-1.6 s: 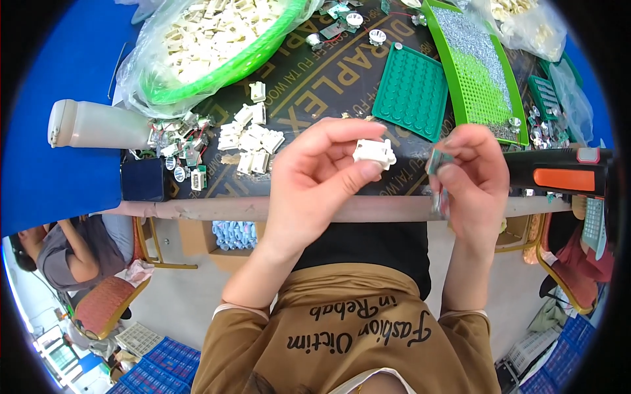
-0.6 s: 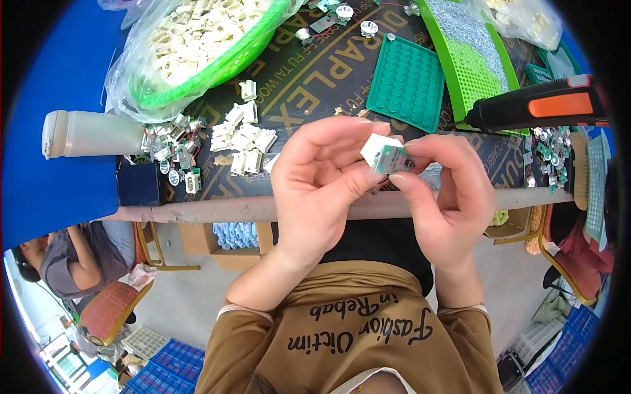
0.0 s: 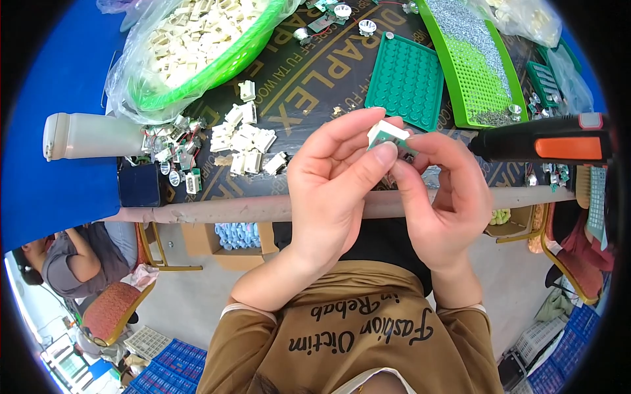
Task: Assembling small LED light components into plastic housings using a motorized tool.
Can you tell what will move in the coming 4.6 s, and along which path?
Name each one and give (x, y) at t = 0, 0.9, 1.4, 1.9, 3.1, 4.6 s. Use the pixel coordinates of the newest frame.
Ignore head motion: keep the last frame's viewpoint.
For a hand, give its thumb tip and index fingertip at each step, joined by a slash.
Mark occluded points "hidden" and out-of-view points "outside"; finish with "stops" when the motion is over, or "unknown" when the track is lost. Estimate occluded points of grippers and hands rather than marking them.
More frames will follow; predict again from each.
black and orange electric screwdriver: (547, 141) (547, 141) (575, 150) (551, 31) (545, 35) (492, 206)
white plastic housing: (387, 133) (367, 118) (376, 121) (377, 125) (381, 128) (382, 128)
green circuit board with LED reflector: (392, 147) (380, 129) (386, 130) (387, 134) (389, 133) (395, 134)
left hand: (385, 156)/(373, 106) (371, 127)/(343, 85) (378, 127)/(358, 97) (379, 130)/(359, 99) (384, 136)/(362, 100) (395, 136)/(369, 102)
right hand: (399, 162)/(414, 143) (501, 201)/(516, 204) (547, 165)/(563, 96) unknown

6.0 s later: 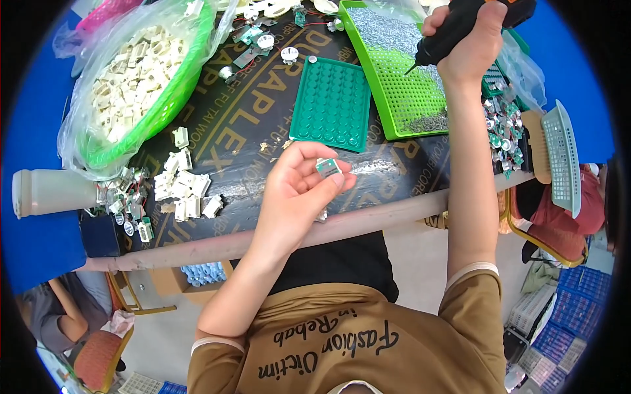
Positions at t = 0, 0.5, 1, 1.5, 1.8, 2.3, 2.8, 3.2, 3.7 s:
black and orange electric screwdriver: (468, 25) (481, 34) (482, 36) (486, 36) (485, 36) (497, 196) (412, 229) (400, 233) (390, 230)
left hand: (340, 176)/(334, 156) (338, 181)/(338, 160) (334, 174)/(340, 149) (335, 174)/(342, 151) (335, 173)/(341, 150) (342, 172)/(347, 146) (342, 179)/(349, 151) stops
right hand: (510, 7)/outside (518, 24)/(470, 12) (521, 42)/(494, 23) (517, 38)/(471, 18) (515, 35)/(469, 15) (583, 282)/(574, 143) (488, 380)/(514, 205) (491, 388)/(501, 217) (490, 389)/(486, 217)

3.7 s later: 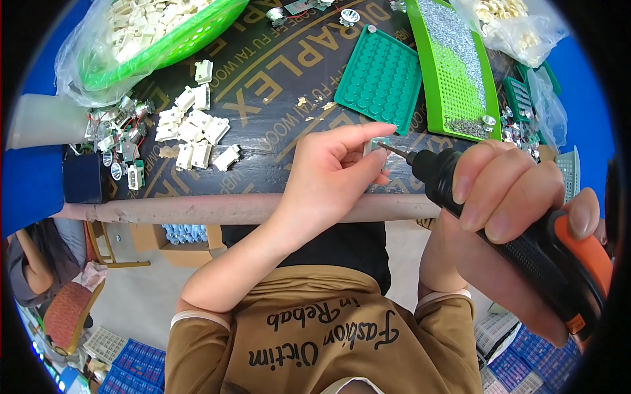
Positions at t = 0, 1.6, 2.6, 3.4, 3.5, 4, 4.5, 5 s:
black and orange electric screwdriver: (513, 227) (552, 154) (520, 93) stops
white plastic housing: (374, 146) (374, 129) (374, 185) (360, 182) (357, 181) (341, 175) (160, 96) (160, 96)
green circuit board with LED reflector: (381, 146) (380, 144) (379, 202) (364, 198) (362, 197) (349, 191) (161, 94) (161, 94)
green circuit board with LED reflector: (299, 6) (299, 6) (299, 6) (299, 6) (299, 6) (299, 6) (299, 6) (342, 13)
left hand: (385, 157)/(394, 133) (380, 149)/(383, 108) (368, 207)/(371, 164) (355, 203)/(353, 158) (350, 200)/(346, 158) (339, 197)/(332, 152) (147, 128)/(133, 104) (89, 148)/(84, 139)
right hand: (517, 387)/(594, 232) (587, 213)/(562, 110) (377, 210)/(398, 175) (362, 209)/(383, 173) (362, 207)/(381, 171) (348, 205)/(365, 158) (339, 31)/(332, 14) outside

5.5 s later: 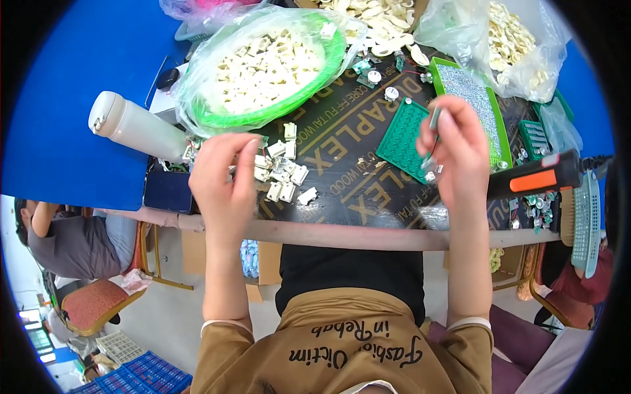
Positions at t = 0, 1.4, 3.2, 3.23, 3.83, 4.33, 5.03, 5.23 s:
green circuit board with LED reflector: (435, 120) (422, 209) (415, 209) (413, 208) (403, 210) (404, 206) (401, 205) (397, 204)
white plastic housing: hidden (381, 193) (359, 84) stops
white plastic housing: (308, 196) (308, 196) (378, 203) (380, 203) (393, 205) stops
left hand: (249, 143)/(250, 139) (375, 179)/(398, 170) (376, 210)/(384, 193) (378, 210)/(387, 191) (390, 210)/(400, 191) (392, 213)/(400, 182) (400, 212)/(397, 173) (397, 211)/(389, 172)
right hand: (442, 114)/(433, 103) (423, 220)/(432, 207) (416, 223)/(422, 202) (413, 223)/(422, 200) (407, 223)/(418, 203) (408, 219)/(418, 200) (405, 219)/(415, 202) (401, 220)/(411, 201)

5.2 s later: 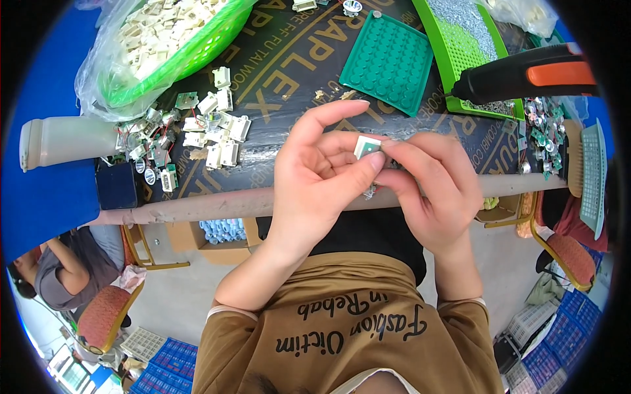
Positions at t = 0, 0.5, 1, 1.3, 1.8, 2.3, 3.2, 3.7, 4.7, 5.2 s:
black and orange electric screwdriver: (525, 73) (563, 150) (571, 59) (538, 17) (528, 14) (555, 42) (509, 215) (494, 208) (583, 91) (550, 33)
green circuit board with LED reflector: (373, 152) (373, 136) (367, 136) (364, 137) (366, 137) (380, 134) stops
white plastic housing: (366, 147) (362, 128) (362, 129) (359, 128) (361, 129) (370, 128) (360, 132) (356, 133) (374, 121) (377, 125)
left hand: (376, 160)/(359, 105) (369, 135)/(346, 94) (364, 134)/(346, 97) (358, 133)/(340, 97) (360, 133)/(344, 97) (374, 137)/(354, 96) (377, 134)/(368, 119) (373, 134)/(365, 120) (387, 143)/(376, 105) (383, 141)/(383, 127)
right hand: (383, 171)/(395, 144) (540, 191)/(544, 91) unknown

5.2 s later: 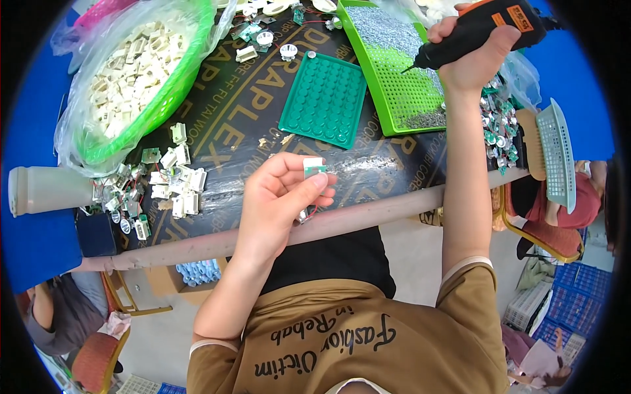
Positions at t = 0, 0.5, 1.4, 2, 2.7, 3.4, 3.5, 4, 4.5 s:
black and orange electric screwdriver: (480, 33) (475, 33) (431, 248) (402, 243) (415, 239) (471, 36) (468, 41) stops
green circuit board with LED reflector: (315, 171) (314, 177) (325, 173) (325, 174) (329, 176) (311, 185) (312, 192) (329, 214) (331, 216)
white plastic housing: (313, 164) (311, 169) (317, 173) (315, 174) (319, 176) (306, 173) (305, 181) (322, 203) (325, 205)
left hand: (321, 177)/(321, 164) (320, 181)/(318, 169) (330, 182)/(324, 173) (331, 181)/(322, 176) (334, 186)/(324, 183) (313, 192)/(305, 161) (315, 201)/(303, 169) (308, 213)/(311, 188) (317, 215)/(315, 191)
right hand: (526, 39)/(473, 11) (513, 34)/(479, 13) (490, 377)/(500, 293) outside/(439, 319) (466, 375)/(468, 313) (512, 42)/(476, 19) (511, 89)/(523, 77) (337, 217)/(338, 189) (334, 220)/(339, 191)

